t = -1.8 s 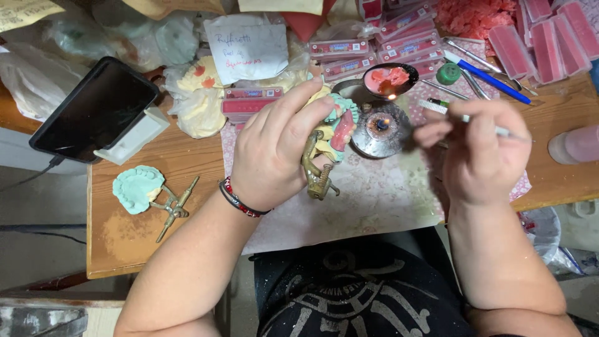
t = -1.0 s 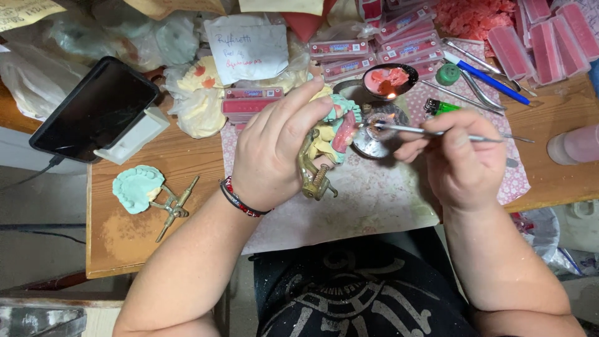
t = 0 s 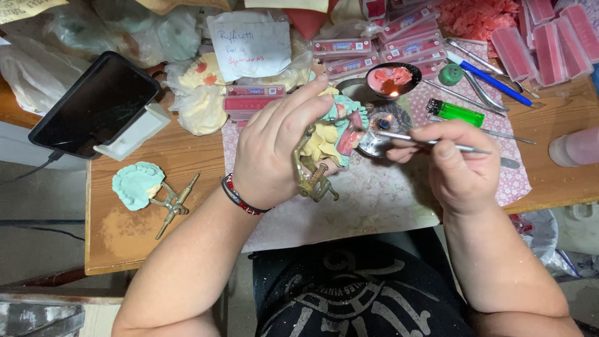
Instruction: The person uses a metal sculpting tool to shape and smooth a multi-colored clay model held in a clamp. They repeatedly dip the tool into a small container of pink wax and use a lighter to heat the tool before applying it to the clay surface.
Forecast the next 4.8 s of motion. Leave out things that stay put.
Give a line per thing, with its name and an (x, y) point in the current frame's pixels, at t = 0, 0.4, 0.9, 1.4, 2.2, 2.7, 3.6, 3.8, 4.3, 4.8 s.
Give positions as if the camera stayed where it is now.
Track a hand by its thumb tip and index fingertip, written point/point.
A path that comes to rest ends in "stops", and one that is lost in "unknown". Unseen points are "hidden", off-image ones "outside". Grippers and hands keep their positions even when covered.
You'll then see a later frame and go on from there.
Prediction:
metal sculpting tool: (426, 141) (418, 150) (423, 156) (427, 151) (420, 161) (456, 138) (447, 132) (449, 132) (448, 131) (440, 142)
left hand: (338, 163)/(326, 100) (335, 161)/(326, 101) (335, 162)/(322, 99) (335, 162)/(320, 99) (338, 166)/(314, 93) (336, 160)/(314, 93) (345, 154)/(324, 93) stops
right hand: (438, 146)/(417, 134) (434, 157)/(411, 145) (436, 165)/(415, 152) (443, 161)/(426, 148) (431, 173)/(412, 164) (463, 135)/(440, 130) (448, 123)/(438, 125) (449, 123)/(440, 124) (449, 123)/(439, 125) (442, 132)/(431, 137)

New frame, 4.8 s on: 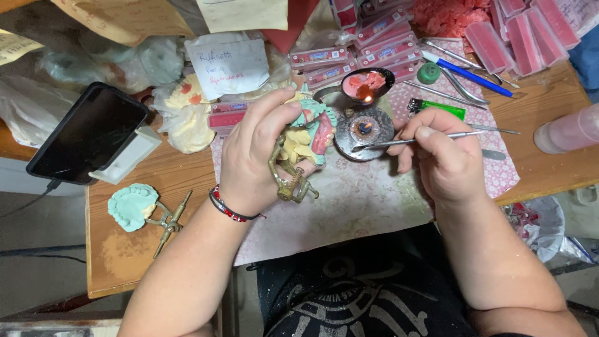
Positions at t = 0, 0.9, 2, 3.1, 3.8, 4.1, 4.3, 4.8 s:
metal sculpting tool: (418, 140) (418, 140) (421, 133) (421, 133) (420, 133) (422, 133) (423, 148) (386, 169)
left hand: (322, 159)/(295, 107) (312, 153)/(291, 105) (312, 154)/(288, 98) (317, 156)/(293, 104) (314, 159)/(295, 106) (312, 159)/(296, 105) (316, 160)/(303, 110) (313, 168)/(306, 114)
right hand: (418, 131)/(409, 137) (419, 132)/(408, 135) (426, 124)/(415, 126) (426, 125)/(415, 125) (426, 127)/(416, 126) (426, 126)/(416, 126) (426, 145)/(410, 142) (390, 175)/(369, 165)

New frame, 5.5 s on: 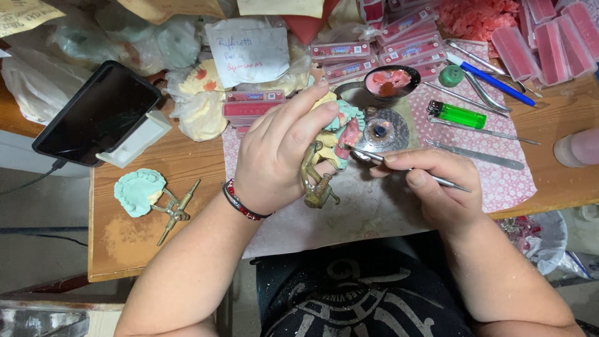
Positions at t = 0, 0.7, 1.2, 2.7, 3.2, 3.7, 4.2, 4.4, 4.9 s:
metal sculpting tool: (407, 168) (404, 171) (401, 172) (411, 175) (413, 175) (411, 171) (409, 180) stops
right hand: (410, 174)/(390, 164) (404, 177)/(384, 164) (398, 179)/(381, 164) (415, 181)/(393, 170) (417, 182)/(396, 171) (409, 180)/(390, 163) (412, 191)/(391, 175) (414, 184)/(393, 168) (412, 190)/(391, 176)

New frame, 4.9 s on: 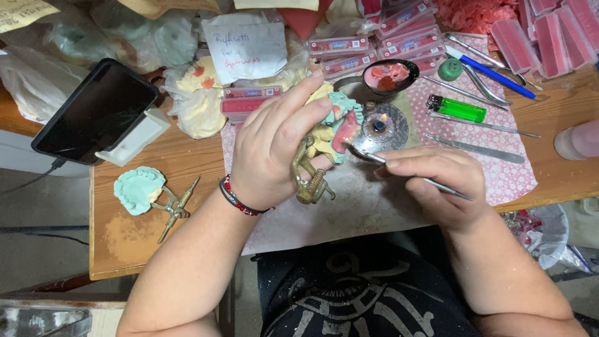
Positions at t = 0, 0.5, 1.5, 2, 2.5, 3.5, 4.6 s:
dental model on brass articulator: (325, 145) (324, 144) (316, 136) (315, 137) (316, 138) (324, 142) (314, 138)
metal sculpting tool: (408, 172) (406, 179) (460, 132) (406, 166) (404, 175) (406, 162) (410, 172)
left hand: (327, 162)/(323, 103) (326, 159)/(323, 103) (330, 155)/(310, 95) (328, 156)/(308, 98) (332, 156)/(308, 98) (326, 162)/(327, 103) (337, 161)/(307, 95)
right hand: (410, 183)/(390, 170) (405, 192)/(384, 180) (469, 127)/(442, 117) (413, 177)/(392, 162) (409, 191)/(385, 169) (402, 170)/(383, 151) (417, 188)/(393, 160)

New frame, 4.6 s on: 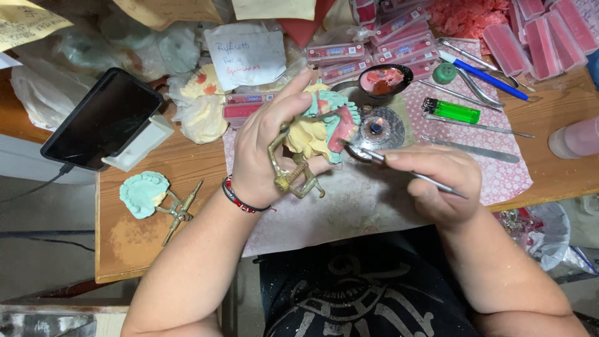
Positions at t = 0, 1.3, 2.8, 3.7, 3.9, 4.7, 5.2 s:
dental model on brass articulator: (313, 139) (306, 137) (308, 126) (311, 133) (311, 134) (312, 137) (313, 139)
metal sculpting tool: (406, 170) (402, 174) (442, 139) (411, 180) (407, 179) (411, 171) (407, 169)
left hand: (335, 160)/(306, 98) (330, 166)/(293, 97) (337, 164)/(298, 85) (341, 168)/(298, 97) (341, 166)/(298, 95) (341, 175)/(304, 93) (337, 176)/(310, 93)
right hand: (413, 186)/(390, 159) (414, 193)/(390, 170) (445, 130)/(432, 131) (420, 183)/(397, 175) (416, 182)/(394, 172) (423, 171)/(403, 166) (421, 169)/(405, 165)

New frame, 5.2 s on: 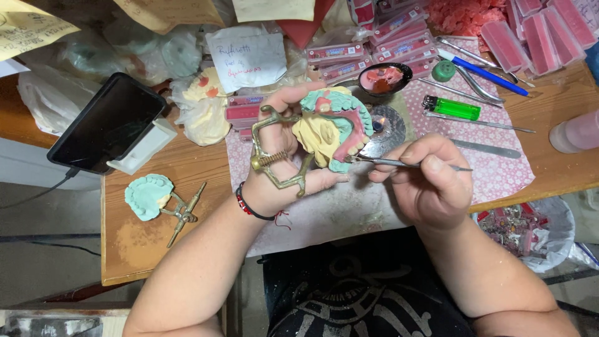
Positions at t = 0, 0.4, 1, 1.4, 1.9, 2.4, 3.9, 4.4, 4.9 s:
metal sculpting tool: (410, 165) (416, 161) (409, 165) (417, 163) (453, 127) (436, 134) (407, 171) (471, 114) (470, 109)
left hand: (340, 172)/(311, 91) (341, 181)/(310, 93) (341, 183)/(313, 92) (338, 183)/(311, 91) (341, 176)/(309, 90) (343, 161)/(314, 99) (341, 165)/(326, 107) (343, 157)/(310, 98) (339, 162)/(301, 89)
right hand: (423, 165)/(408, 161) (433, 160)/(418, 155) (424, 164)/(409, 160) (427, 163)/(417, 157) (461, 124)/(441, 117) (433, 127)/(420, 124) (408, 177)/(386, 166) (463, 108)/(455, 100) (457, 106)/(448, 101)

